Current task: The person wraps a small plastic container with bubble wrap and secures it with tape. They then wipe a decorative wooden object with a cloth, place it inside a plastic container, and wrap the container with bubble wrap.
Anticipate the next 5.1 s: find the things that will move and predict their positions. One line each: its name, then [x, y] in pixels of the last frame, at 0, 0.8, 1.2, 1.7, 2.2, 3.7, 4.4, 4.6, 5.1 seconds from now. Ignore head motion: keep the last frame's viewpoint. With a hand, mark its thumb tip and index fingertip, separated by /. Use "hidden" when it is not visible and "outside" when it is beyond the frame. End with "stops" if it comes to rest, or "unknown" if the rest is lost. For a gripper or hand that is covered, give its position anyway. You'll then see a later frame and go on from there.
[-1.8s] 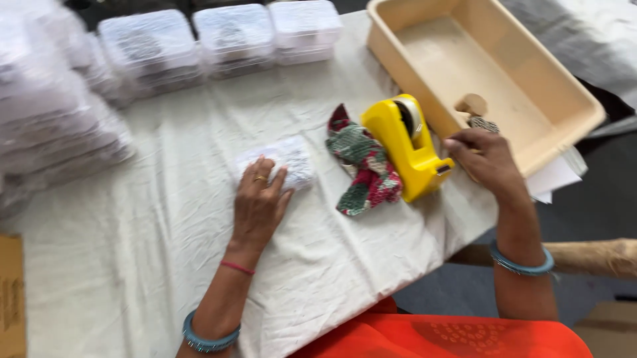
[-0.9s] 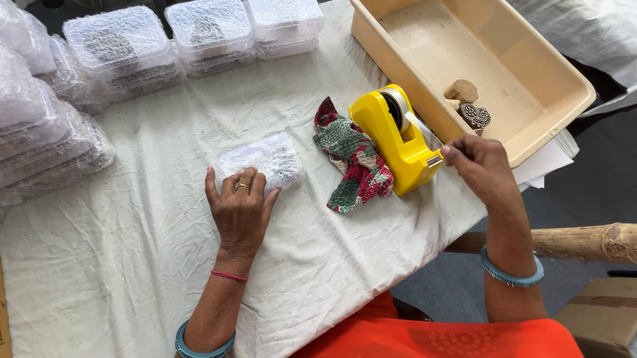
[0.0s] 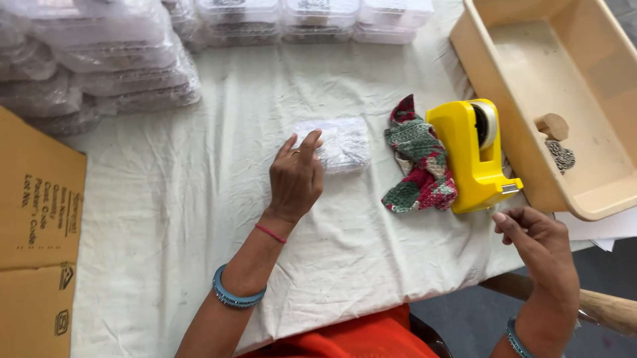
left hand: [314, 155]/[318, 128] [322, 153]/[322, 143] [322, 158]/[324, 152] [300, 141]/[296, 128] [293, 145]/[282, 127] [300, 145]/[289, 130] stops
right hand: [499, 217]/[497, 216] [332, 152]/[347, 143] [336, 152]/[367, 125] [478, 151]/[485, 141] [509, 175]/[506, 175] [512, 211]/[515, 213] [329, 133]/[341, 129] [329, 135]/[344, 130] [337, 141]/[363, 120]

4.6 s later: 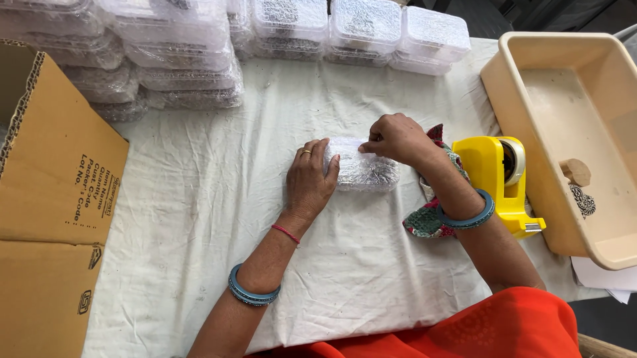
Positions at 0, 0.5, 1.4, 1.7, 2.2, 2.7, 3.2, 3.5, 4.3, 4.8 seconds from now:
bubble-wrapped plastic container: [360, 164] [361, 164] [350, 152] [353, 158] [360, 158] [356, 158] [358, 159] [354, 164] [341, 22] outside
left hand: [337, 158]/[325, 140] [337, 157]/[326, 140] [292, 136]/[302, 149] [302, 137]/[301, 119] [335, 142]/[326, 129] [308, 138]/[302, 117] [321, 148]/[327, 142] [319, 150]/[327, 146] [314, 148]/[320, 143] [319, 148]/[325, 144]
right hand: [361, 151]/[375, 147] [368, 157]/[394, 140] [381, 169]/[383, 154] [393, 154]/[398, 132] [372, 168]/[386, 136] [380, 164]/[381, 147] [392, 160]/[387, 150] [389, 162]/[378, 159] [376, 31]/[369, 36] outside

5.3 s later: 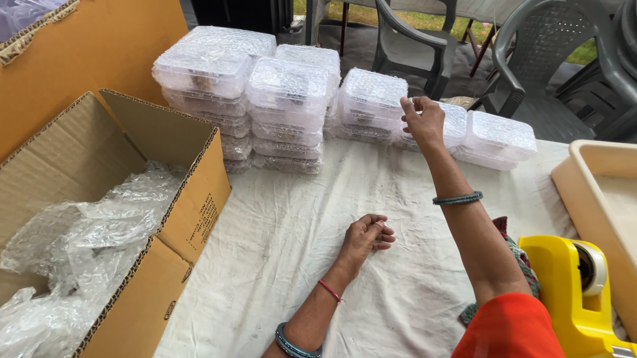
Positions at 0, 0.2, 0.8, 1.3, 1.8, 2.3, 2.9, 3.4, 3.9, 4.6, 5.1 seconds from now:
green and red patterned cloth: [513, 268] [513, 268] [513, 268] [513, 268] [513, 268] [513, 268] [513, 268] [513, 268] [500, 294] [379, 254] [387, 256]
carved paisley wooden block: outside outside outside outside outside outside [497, 292] [397, 258] [368, 248] [365, 263] [348, 246]
left hand: [381, 220]/[387, 218] [379, 218]/[386, 217] [371, 248]/[377, 244] [174, 253]/[173, 228] [348, 219]/[347, 209] [343, 229]/[345, 221] [411, 291]/[415, 252] [388, 258]/[400, 247] [354, 238]/[373, 223] [356, 238]/[374, 248] [318, 225]/[357, 231]
right hand: [404, 97]/[408, 103] [410, 127]/[414, 122] [385, 223]/[383, 219] [389, 246]/[388, 248] [494, 264]/[488, 242] outside [515, 274]/[480, 273] [459, 273]/[472, 260] [502, 289]/[494, 271] [386, 240]/[389, 228] [392, 235]/[396, 228]

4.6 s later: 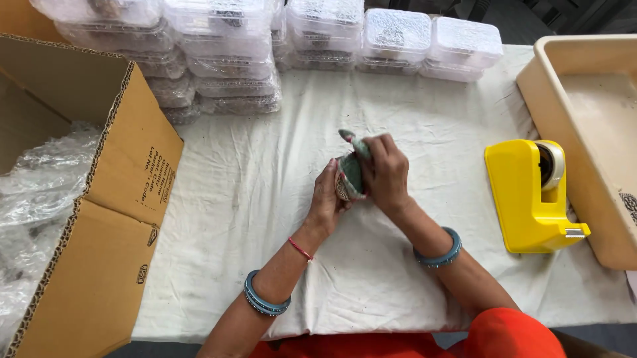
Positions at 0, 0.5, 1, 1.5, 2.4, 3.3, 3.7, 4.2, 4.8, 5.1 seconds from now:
green and red patterned cloth: [354, 167] [362, 169] [339, 180] [341, 185] [343, 179] [370, 185] [345, 191] [344, 189] [342, 184] [340, 184]
carved paisley wooden block: [342, 185] [322, 169] [316, 167] [312, 162] [331, 161] [351, 168] [317, 161] [336, 161] [334, 161] [330, 160]
left hand: [331, 162]/[350, 170] [289, 152]/[330, 153] [297, 154]/[318, 154] [297, 151]/[317, 151] [340, 175]/[335, 154] [338, 160]/[349, 164] [300, 150]/[323, 155] [320, 152]/[334, 140] [315, 151]/[340, 144] [317, 152]/[339, 148]
right hand: [361, 158]/[363, 144] [366, 153]/[369, 144] [333, 187]/[338, 162] [337, 193]/[334, 171] [333, 193]/[327, 177] [367, 156]/[366, 145] [347, 188]/[335, 177] [351, 188]/[344, 173] [349, 182]/[341, 169] [343, 185]/[339, 172]

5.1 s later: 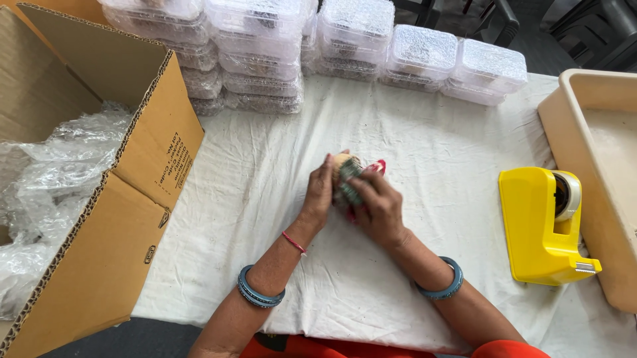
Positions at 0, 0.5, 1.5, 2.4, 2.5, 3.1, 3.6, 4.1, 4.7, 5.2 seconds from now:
green and red patterned cloth: [353, 183] [358, 186] [364, 192] [359, 181] [356, 183] [369, 187] [371, 203] [369, 180] [366, 197] [370, 195]
carved paisley wooden block: [344, 164] [342, 177] [339, 165] [337, 158] [337, 157] [359, 181] [344, 170] [352, 169] [345, 169] [349, 177]
left hand: [331, 156]/[353, 156] [323, 156]/[346, 165] [323, 154]/[331, 141] [331, 162]/[321, 163] [328, 158]/[323, 160] [377, 191]/[356, 158] [372, 184]/[330, 141] [352, 184]/[348, 139] [354, 189]/[328, 128] [346, 192]/[341, 132]
right hand: [354, 191]/[351, 177] [350, 188]/[359, 162] [366, 186]/[364, 168] [342, 206]/[333, 194] [341, 209]/[334, 201] [373, 170]/[369, 161] [383, 174]/[370, 179] [354, 198]/[350, 186] [366, 190]/[362, 177] [353, 190]/[364, 167]

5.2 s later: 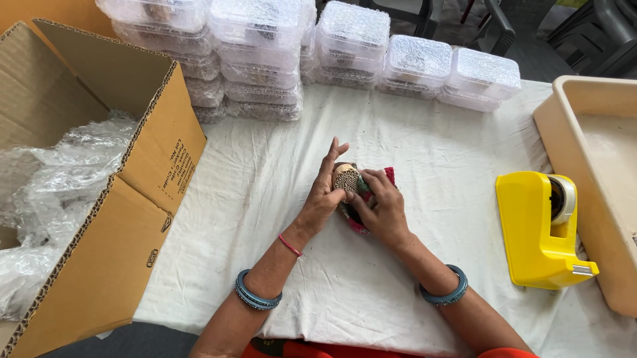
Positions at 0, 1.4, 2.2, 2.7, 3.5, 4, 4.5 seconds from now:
green and red patterned cloth: [366, 197] [367, 196] [362, 192] [363, 199] [367, 191] [369, 223] [388, 214]
carved paisley wooden block: [345, 180] [349, 180] [337, 165] [348, 170] [345, 164] [373, 182] [448, 182]
left hand: [342, 194]/[337, 136] [352, 187]/[352, 167] [331, 162]/[334, 167] [329, 162]/[343, 162] [338, 166]/[331, 165] [363, 183]/[354, 155] [391, 233]/[387, 192]
right hand: [350, 193]/[360, 169] [374, 186]/[365, 163] [351, 219]/[345, 208] [354, 190]/[363, 165] [353, 207]/[340, 186] [380, 210]/[387, 166] [439, 191]/[457, 166]

